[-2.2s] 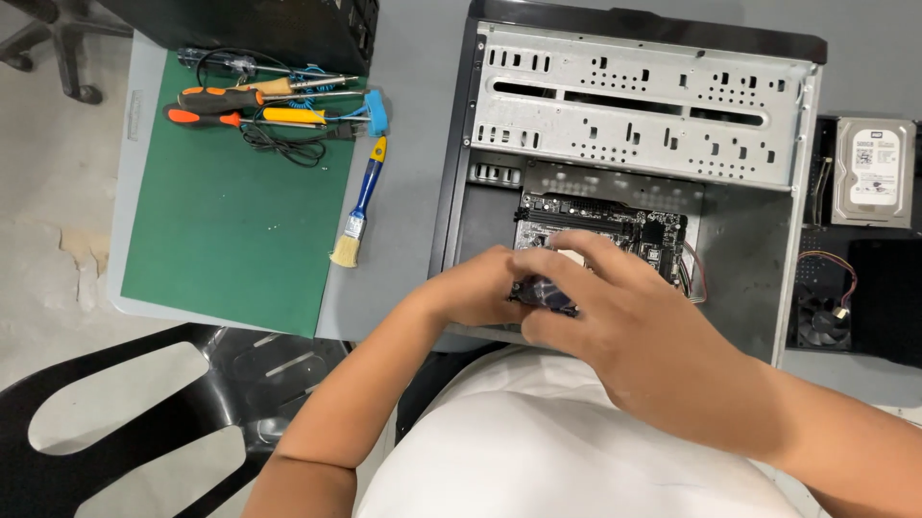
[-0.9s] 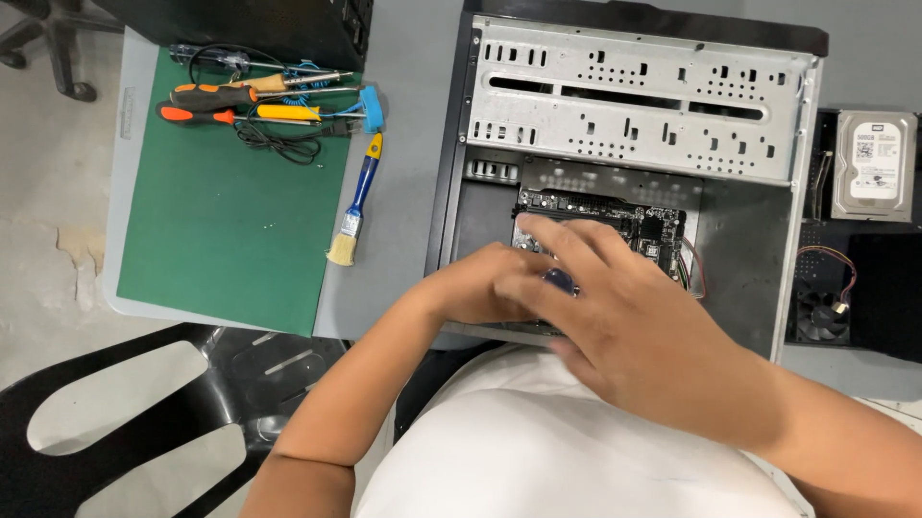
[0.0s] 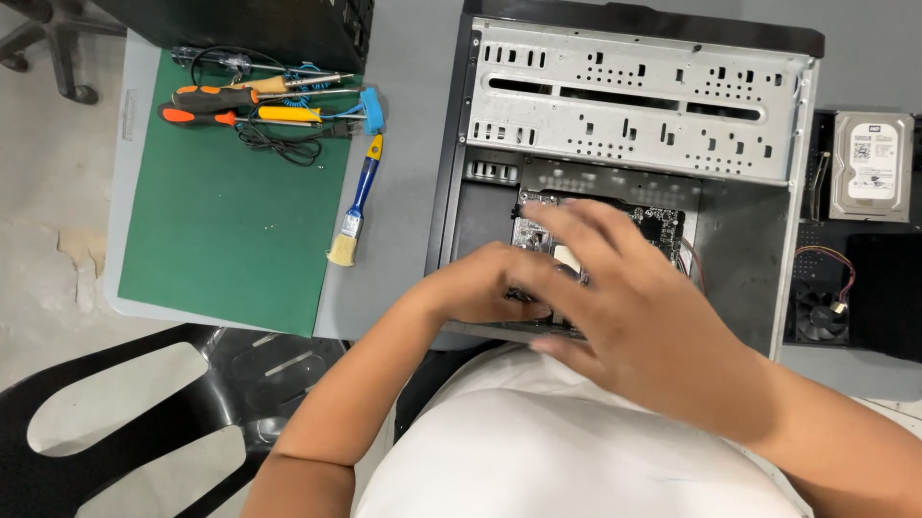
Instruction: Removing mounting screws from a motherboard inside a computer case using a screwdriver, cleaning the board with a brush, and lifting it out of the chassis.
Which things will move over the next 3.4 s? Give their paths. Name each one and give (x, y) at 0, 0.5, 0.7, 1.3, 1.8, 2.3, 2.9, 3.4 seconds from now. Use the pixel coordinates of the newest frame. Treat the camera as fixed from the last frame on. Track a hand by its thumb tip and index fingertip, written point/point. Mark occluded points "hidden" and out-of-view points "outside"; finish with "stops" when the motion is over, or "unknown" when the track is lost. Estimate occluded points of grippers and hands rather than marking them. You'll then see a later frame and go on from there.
long screwdriver with dark translucent handle: (545, 283) (537, 289) (542, 295) (565, 279) (570, 286) stops
left hand: (541, 308)/(562, 282) (543, 313)/(559, 284) (538, 317)/(548, 293) (531, 306)/(559, 281) (521, 289)/(570, 261) stops
right hand: (540, 334)/(529, 281) (516, 362)/(525, 260) (511, 332)/(525, 270) (540, 288)/(544, 260) (548, 296)/(554, 269) (556, 293)/(561, 269) stops

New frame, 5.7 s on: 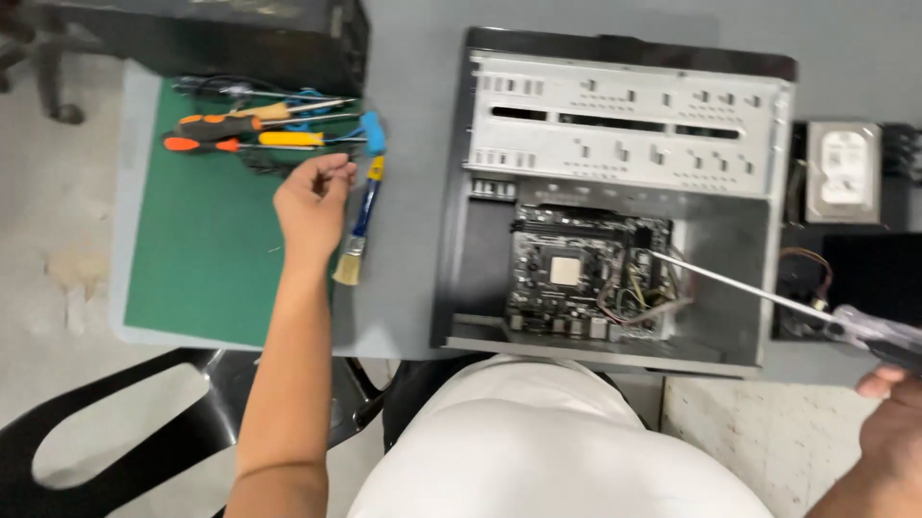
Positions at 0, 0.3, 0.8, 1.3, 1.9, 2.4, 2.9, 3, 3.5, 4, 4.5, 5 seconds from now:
long screwdriver with dark translucent handle: (836, 321) (853, 364) (823, 353) (830, 346) (808, 349) (804, 346) (794, 344) (791, 341) (796, 339) (789, 340) (793, 337) (784, 343)
left hand: (339, 174)/(344, 160) (516, 211)/(531, 200) (677, 348)/(701, 359) (611, 318)/(631, 320) (609, 299)/(614, 301) (609, 299)/(614, 299) (611, 298)/(614, 299) (611, 300)/(615, 298) (611, 299)/(614, 299) (611, 298)/(608, 301) (611, 297)/(614, 298) (624, 322)/(621, 324)
right hand: outside/(891, 367) outside (853, 348)/(872, 344) (863, 337)/(876, 335) (837, 342)/(849, 341) (829, 336)/(842, 336) (815, 334)/(831, 336) (811, 332)/(827, 332) (816, 332)/(835, 327) (808, 333)/(826, 331) (809, 327)/(827, 325) (772, 355)/(776, 338)

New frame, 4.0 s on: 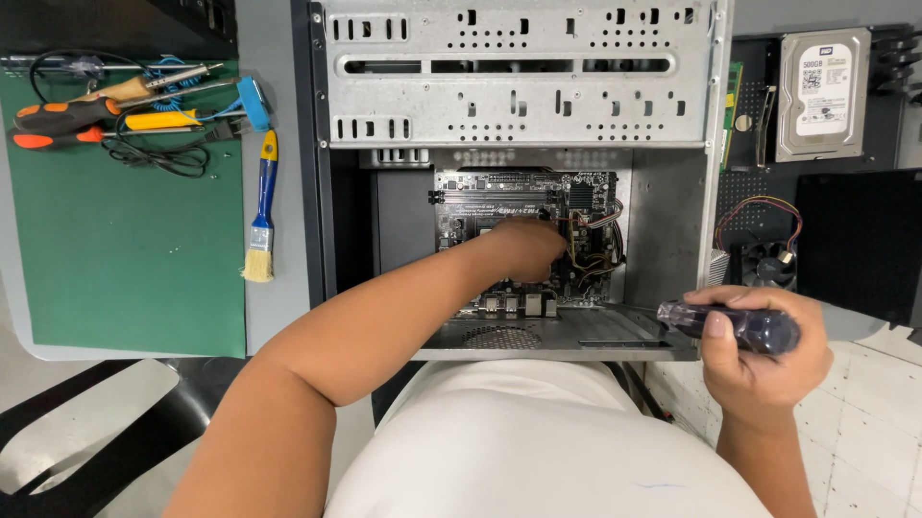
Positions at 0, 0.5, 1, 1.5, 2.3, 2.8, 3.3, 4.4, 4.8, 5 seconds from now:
long screwdriver with dark translucent handle: (697, 319) (701, 316) (680, 330) (690, 319) (674, 335) (679, 329) (683, 328) (685, 333) (685, 332) (687, 322)
left hand: (534, 267)/(533, 270) (533, 267)/(541, 265) (543, 296)/(544, 296) (564, 333)/(562, 329) (650, 351)/(673, 328) (663, 352)/(688, 326) (667, 346)/(684, 312) (660, 353)/(674, 316) (661, 349)/(677, 320) (660, 345)/(677, 307)
right hand: (715, 313)/(740, 307) (716, 306)/(741, 300) (665, 346)/(673, 324) (668, 318)/(719, 298) (635, 366)/(742, 350) (684, 346)/(744, 342) (690, 404)/(664, 325) (728, 385)/(702, 352) (733, 373)/(697, 354) (666, 347)/(766, 320)

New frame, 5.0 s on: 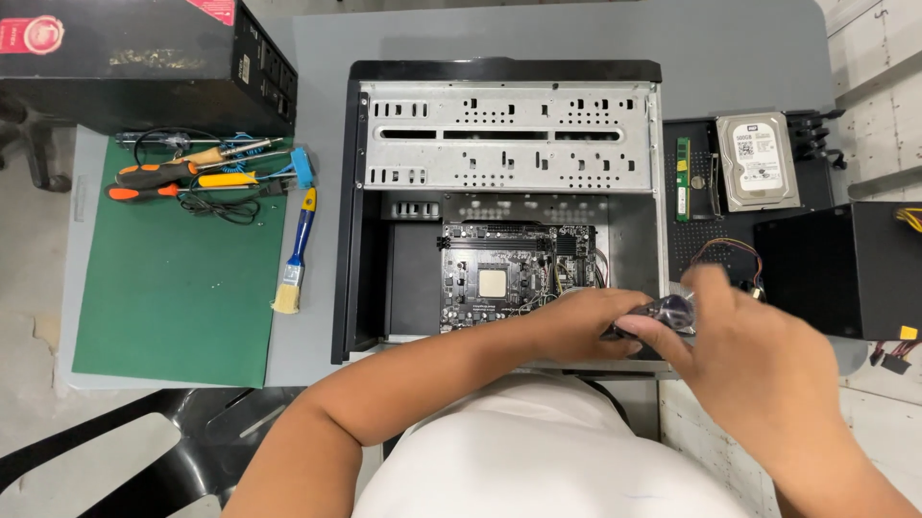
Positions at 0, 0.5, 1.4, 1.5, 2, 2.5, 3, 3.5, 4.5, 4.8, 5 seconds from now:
long screwdriver with dark translucent handle: (651, 318) (643, 327) (647, 325) (646, 324) (653, 323) (655, 324) (642, 330) (673, 338) (745, 320) (745, 326) (745, 328)
left hand: (636, 348)/(648, 316) (634, 351)/(653, 318) (630, 355)/(645, 333) (632, 354)/(646, 328) (628, 354)/(641, 335) (628, 352)/(645, 326) (627, 353)/(647, 330) (637, 361)/(664, 325) (559, 316)/(587, 285) (512, 273)/(524, 268) (354, 217)/(356, 205)
right hand: (630, 327)/(705, 300) (685, 341)/(672, 341) (670, 350)/(647, 344) (646, 370)/(642, 296) (643, 337)/(691, 301) (662, 345)/(681, 308) (680, 359)/(650, 337) (667, 324)/(738, 325) (809, 303)/(831, 298) unknown

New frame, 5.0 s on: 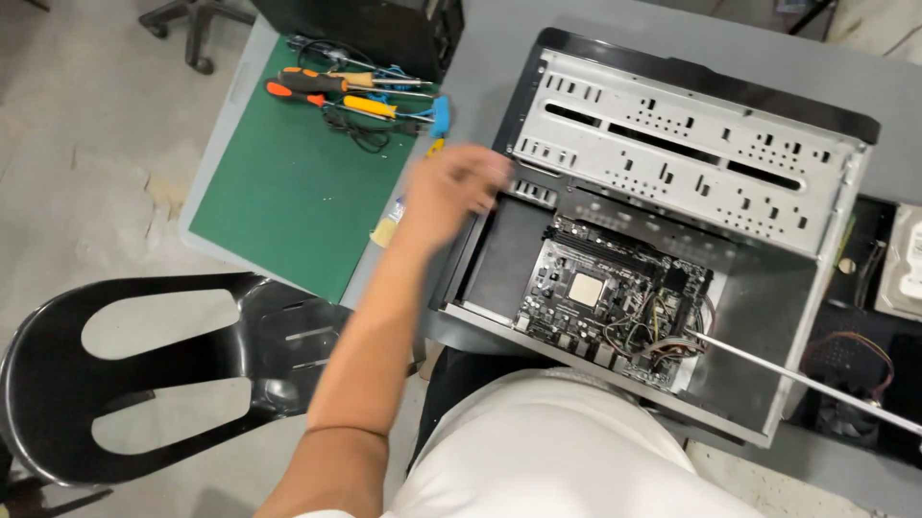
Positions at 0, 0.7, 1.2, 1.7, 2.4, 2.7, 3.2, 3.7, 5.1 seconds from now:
long screwdriver with dark translucent handle: (900, 438) (889, 449) (798, 410) (772, 390) (768, 386) (775, 387) (791, 380) (790, 380) (758, 382)
left hand: (496, 178)/(502, 167) (443, 141)/(442, 131) (512, 175)/(506, 118) (512, 175)/(508, 117) (511, 175)/(506, 118) (512, 175)/(504, 118) (510, 175)/(503, 119) (510, 175)/(505, 118) (519, 176)/(509, 116)

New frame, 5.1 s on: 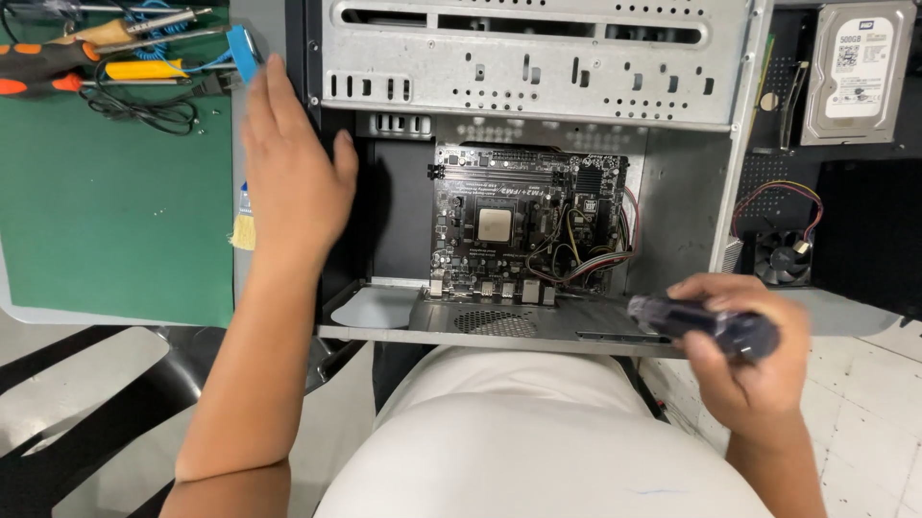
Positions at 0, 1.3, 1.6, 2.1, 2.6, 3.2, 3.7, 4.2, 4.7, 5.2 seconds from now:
long screwdriver with dark translucent handle: (677, 318) (639, 344) (642, 325) (642, 346) (639, 344) (643, 319) (632, 323) (657, 322) (623, 321) (622, 332)
left hand: (342, 135)/(281, 56) (611, 351)/(628, 325) (615, 348)/(632, 320) (612, 354)/(637, 326) (617, 355)/(646, 323) (611, 343)/(630, 324) (608, 343)/(617, 319) (614, 344)/(635, 326) (611, 348)/(633, 323) (609, 353)/(622, 325)
right hand: (692, 335)/(708, 308) (679, 377)/(680, 381) (630, 365)/(697, 328) (671, 396)/(683, 392) (675, 416)/(682, 388) (627, 370)/(705, 294) (621, 376)/(686, 295) (640, 333)/(712, 303) (667, 365)/(678, 350) (662, 386)/(638, 353)

